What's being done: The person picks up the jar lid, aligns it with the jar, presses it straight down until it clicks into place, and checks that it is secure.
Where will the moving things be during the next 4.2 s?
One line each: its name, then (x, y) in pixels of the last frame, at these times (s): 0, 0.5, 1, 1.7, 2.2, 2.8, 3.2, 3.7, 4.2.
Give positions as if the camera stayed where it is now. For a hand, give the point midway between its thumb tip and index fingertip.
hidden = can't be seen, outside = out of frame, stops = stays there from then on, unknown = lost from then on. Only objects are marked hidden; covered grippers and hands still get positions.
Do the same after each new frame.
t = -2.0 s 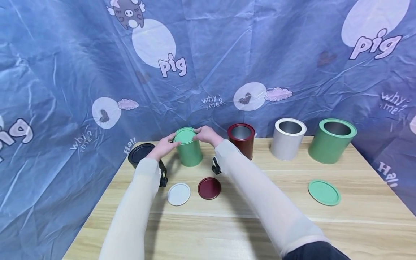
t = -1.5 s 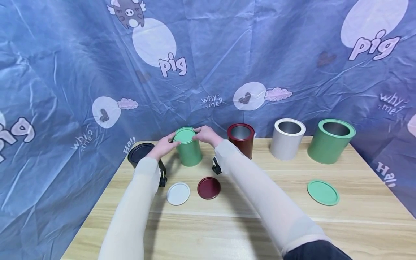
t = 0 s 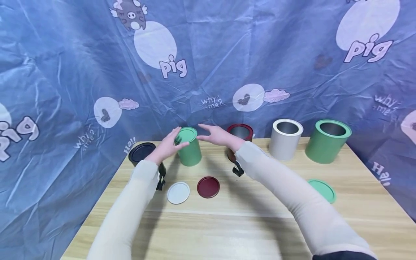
left hand: (187, 135) (191, 143) (195, 153) (199, 164) (202, 170) (204, 178) (204, 180) (204, 184) (204, 189)
right hand: (200, 130) (207, 138) (213, 150) (216, 166) (217, 174) (219, 181) (219, 182) (220, 185) (220, 186)

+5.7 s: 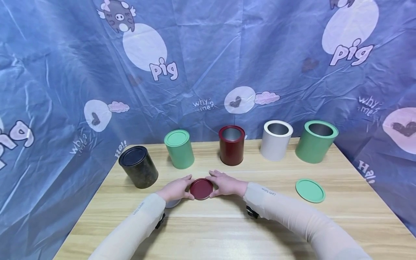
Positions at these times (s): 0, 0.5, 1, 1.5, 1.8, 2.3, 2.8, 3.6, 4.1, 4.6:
dark red jar lid: (201, 188) (201, 188) (201, 188) (201, 185) (200, 183) (199, 176) (200, 169) (210, 155) (218, 143) (226, 134)
left hand: (199, 191) (198, 191) (198, 190) (199, 188) (198, 185) (195, 177) (196, 170) (206, 156) (214, 144) (222, 136)
right hand: (211, 189) (211, 189) (211, 188) (210, 187) (209, 184) (208, 176) (211, 169) (221, 154) (230, 142) (239, 133)

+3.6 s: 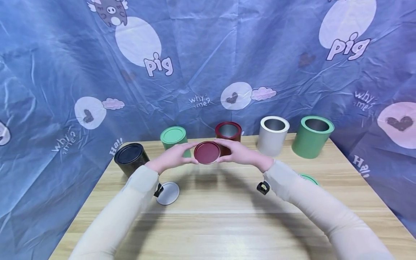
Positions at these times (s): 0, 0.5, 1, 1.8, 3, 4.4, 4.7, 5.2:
dark red jar lid: (207, 152) (215, 140) (223, 132) (228, 125) (228, 128) stops
left hand: (203, 154) (211, 141) (219, 133) (226, 126) (226, 128) stops
right hand: (218, 152) (227, 139) (236, 130) (241, 122) (241, 126) (241, 129) stops

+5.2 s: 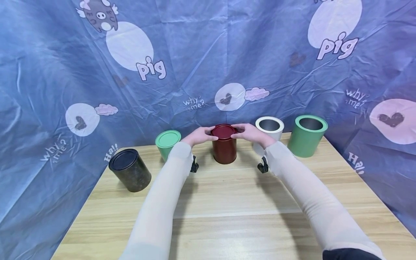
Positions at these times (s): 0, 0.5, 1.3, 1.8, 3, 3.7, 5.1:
right hand: (235, 131) (235, 131) (235, 130) (235, 130) (235, 130) (236, 128) (205, 145)

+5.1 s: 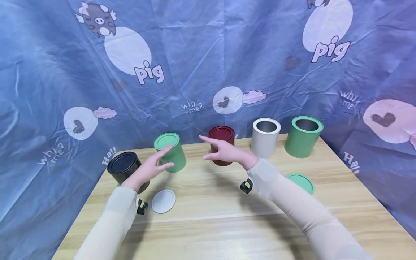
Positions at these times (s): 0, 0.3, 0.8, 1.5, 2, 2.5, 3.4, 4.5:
left hand: (176, 155) (170, 165) (163, 179) (164, 194) (164, 202) (164, 207) stops
right hand: (204, 147) (197, 160) (190, 179) (183, 195) (179, 201) (181, 205) (174, 205) (174, 204)

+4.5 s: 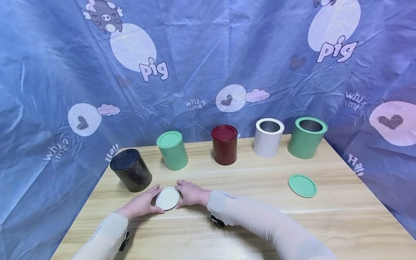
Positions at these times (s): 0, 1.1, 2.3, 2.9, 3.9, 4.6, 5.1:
white jar lid: (168, 199) (169, 196) (183, 168) (201, 157) (246, 137) (265, 125) (271, 122)
left hand: (165, 203) (166, 200) (181, 171) (199, 158) (245, 138) (265, 126) (273, 124)
right hand: (177, 200) (178, 200) (193, 168) (212, 157) (260, 138) (279, 126) (285, 123)

